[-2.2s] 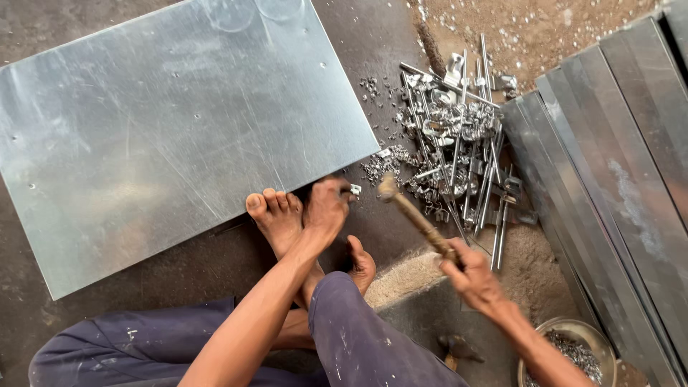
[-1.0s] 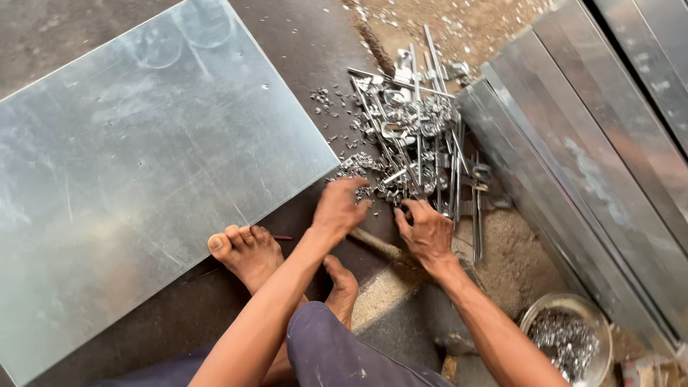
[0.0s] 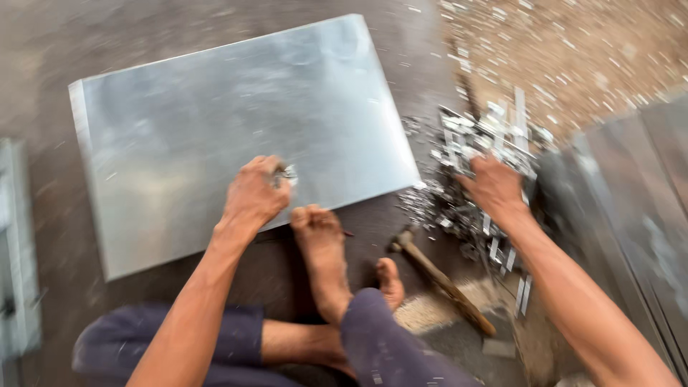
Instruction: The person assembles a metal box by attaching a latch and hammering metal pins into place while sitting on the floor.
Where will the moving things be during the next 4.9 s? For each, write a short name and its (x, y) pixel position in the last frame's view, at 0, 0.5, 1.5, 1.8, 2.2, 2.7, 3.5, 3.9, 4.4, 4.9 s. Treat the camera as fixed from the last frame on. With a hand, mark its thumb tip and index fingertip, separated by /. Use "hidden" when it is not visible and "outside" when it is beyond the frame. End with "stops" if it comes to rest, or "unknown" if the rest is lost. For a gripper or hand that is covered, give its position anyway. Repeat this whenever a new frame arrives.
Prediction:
latch rod with hasp: hidden hidden (319, 252) (294, 246) (294, 205) (241, 174) (254, 198) stops
small metal guide bracket: hidden hidden (329, 256) (304, 284) (295, 235) (233, 196) (270, 218) (271, 216) stops
small metal guide bracket: hidden (231, 181) (271, 154) (278, 167) (301, 183) (252, 159) (249, 182) (245, 180) (247, 177) (244, 175)
small metal latch staple: (288, 174) (283, 170) (283, 170) (259, 174) (223, 182) (255, 202) (287, 196) (284, 194) stops
left hand: (277, 175)/(279, 168) (253, 203)/(240, 188) (279, 155)/(278, 146) (276, 164)/(281, 162) (221, 191)/(218, 169) (248, 210)/(239, 199) (245, 222)/(241, 207) (255, 216)/(250, 206) (248, 220)/(242, 208) (248, 214)/(244, 206)
right hand: (454, 179)/(478, 173) (562, 190)/(559, 176) (350, 221)/(345, 230) (319, 240)/(312, 245) (323, 212)/(311, 213) (263, 199)/(253, 193) (280, 207)/(272, 191) (289, 200)/(268, 187) (288, 204)/(267, 191) (292, 198)/(265, 187)

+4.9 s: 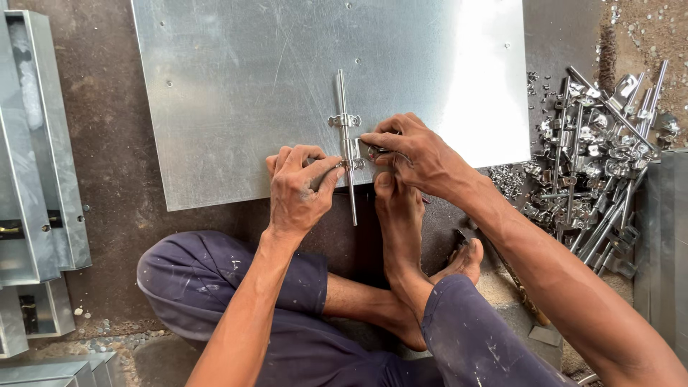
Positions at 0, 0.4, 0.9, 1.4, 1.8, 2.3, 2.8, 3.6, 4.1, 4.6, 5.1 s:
small metal guide bracket: (344, 120) (348, 117) (329, 88) (330, 91) (330, 88) (327, 87) (328, 89) (328, 87) (327, 89) (323, 90) (331, 89)
dark red marking pen: hidden hidden (417, 201) (441, 184) (362, 168) (357, 167) (334, 170) (350, 78) (347, 78) (329, 85) (404, 150)
left hand: (343, 171)/(339, 160) (345, 109)/(325, 88) (337, 124)/(304, 65) (338, 168)/(326, 74) (339, 164)/(327, 71) (340, 164)/(328, 71) (341, 164)/(328, 73) stops
right hand: (391, 156)/(363, 138) (389, 159)/(361, 138) (425, 192)/(427, 183) (427, 190)/(431, 181) (356, 172)/(356, 162) (351, 170)/(349, 160) (335, 179)/(328, 164) (347, 82)/(348, 76) (342, 81)/(342, 75) (325, 88)/(324, 80) (406, 147)/(397, 154)

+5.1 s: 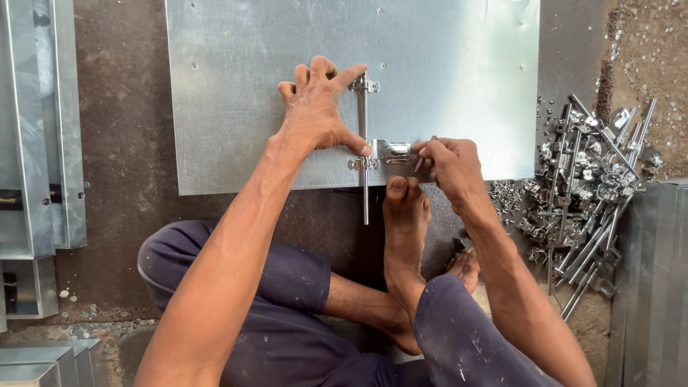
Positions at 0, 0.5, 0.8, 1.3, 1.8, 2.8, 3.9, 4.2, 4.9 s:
galvanized sheet metal panel: (355, 75) (355, 75) (355, 75) (355, 75) (355, 75) (360, 59) (397, 91) stops
wooden-handled hammer: (486, 249) (486, 249) (486, 249) (486, 249) (486, 249) (486, 249) (486, 249) (486, 249) (465, 239)
latch rod with hasp: (364, 146) (296, 244) stops
small metal guide bracket: (364, 86) (348, 219) stops
dark red marking pen: (425, 154) (414, 156) (412, 165) (417, 153) (424, 168) (436, 193) hidden hidden hidden
round-headed steel punch: hidden hidden hidden hidden hidden (358, 191) hidden hidden (388, 151)
left hand: (367, 163)/(364, 73) (336, 135)/(329, 123) (390, 166)/(391, 146) (390, 167)/(388, 147) (373, 139)/(351, 86) (262, 148)/(280, 158) (329, 205)/(330, 202) (344, 207)/(347, 207) (395, 168)/(399, 157)
right hand: (427, 151)/(417, 157) (409, 154)/(406, 146) (406, 169)/(409, 157) (408, 156)/(410, 145) (442, 192)/(445, 192) (510, 152)/(496, 161) (510, 181)/(503, 187) (488, 280)/(512, 262) (482, 298)/(483, 269)

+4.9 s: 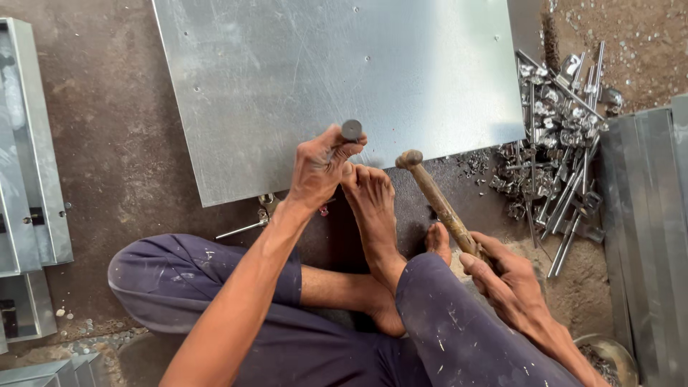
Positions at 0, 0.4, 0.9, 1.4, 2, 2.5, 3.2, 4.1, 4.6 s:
wooden-handled hammer: (441, 206) (452, 183) (414, 184) (488, 183) (451, 185) (428, 173) (468, 162) (455, 180) (514, 134)
round-headed steel punch: (351, 133) (357, 138) (357, 147) (375, 135) (352, 134) (356, 107) (390, 109) (405, 140) (221, 114)
left hand: (359, 147)/(360, 135) (357, 146)/(361, 134) (358, 144)/(364, 135) (377, 144)/(375, 132) (357, 145)/(358, 135) (368, 117)/(367, 113) (396, 120)/(395, 113) (402, 142)/(403, 139) (225, 115)/(229, 109)
right hand: (468, 263)/(468, 236) (480, 242)/(476, 209) (448, 229)/(445, 213) (503, 248)/(505, 214) (465, 242)/(469, 213) (445, 217)/(442, 206) (478, 225)/(483, 197) (475, 236)/(472, 220) (505, 188)/(501, 209)

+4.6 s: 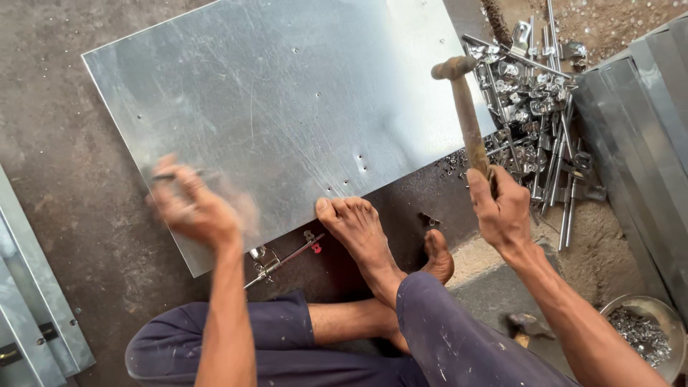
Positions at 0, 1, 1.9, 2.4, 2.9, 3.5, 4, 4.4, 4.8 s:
galvanized sheet metal panel: (290, 108) (290, 108) (290, 108) (290, 108) (290, 108) (245, 116) (228, 102) stops
wooden-handled hammer: (468, 124) (288, 180) (287, 158) (310, 156) (449, 241) (399, 266) stops
latch rod with hasp: (284, 261) (284, 261) (284, 261) (284, 261) (284, 261) (284, 261) (284, 261) (263, 263) (247, 266)
small metal guide bracket: (263, 272) hidden hidden hidden hidden hidden hidden (243, 277) (155, 281)
round-headed steel punch: (177, 175) (277, 123) (288, 117) (299, 118) (286, 256) (325, 247) (358, 239) stops
left hand: (182, 175)/(185, 167) (287, 133)/(285, 124) (300, 127)/(298, 121) (309, 124)/(306, 118) (295, 264)/(294, 258) (236, 245)/(242, 233) (291, 302)/(267, 254) (254, 275)/(249, 254) (163, 278)/(153, 265)
right hand: (474, 177)/(478, 196) (390, 196)/(394, 184) (401, 193)/(399, 177) (408, 193)/(406, 178) (497, 265)/(500, 237) (414, 172)/(404, 147) (453, 149)/(452, 138) (429, 126)/(437, 126) (429, 111)/(432, 107)

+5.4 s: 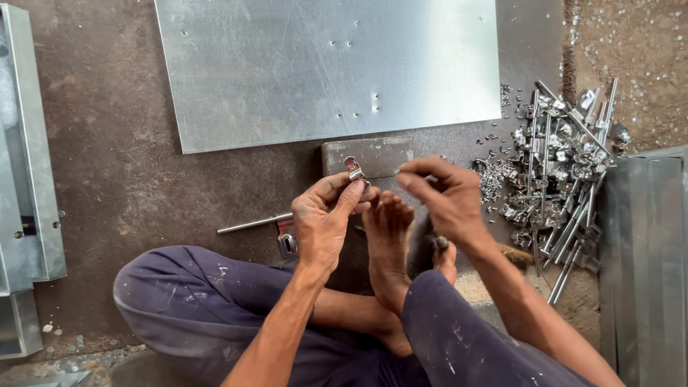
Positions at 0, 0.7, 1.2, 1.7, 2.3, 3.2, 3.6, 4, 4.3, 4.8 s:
galvanized sheet metal panel: (331, 48) (331, 48) (331, 48) (331, 48) (341, 66) (344, 75) (346, 57) outside outside (316, 65)
small metal guide bracket: (356, 172) (361, 186) (376, 200) (274, 136) (184, 140) (359, 145) (360, 143) (468, 69) hidden hidden
left hand: (359, 185)/(363, 176) (363, 204)/(366, 190) (369, 214)/(370, 198) (266, 158)/(264, 146) (170, 152)/(173, 139) (349, 145)/(346, 139) (335, 201)/(335, 201) (259, 160)/(234, 47) (319, 133)/(350, 124) (352, 148)/(350, 159)
right hand: (406, 180)/(404, 175) (377, 207)/(375, 195) (396, 195)/(391, 188) (473, 117)/(493, 106) (539, 125)/(540, 119) (375, 144)/(376, 137) (354, 185)/(359, 144) (432, 65)/(471, 40) (471, 28)/(486, 24) (401, 145)/(380, 143)

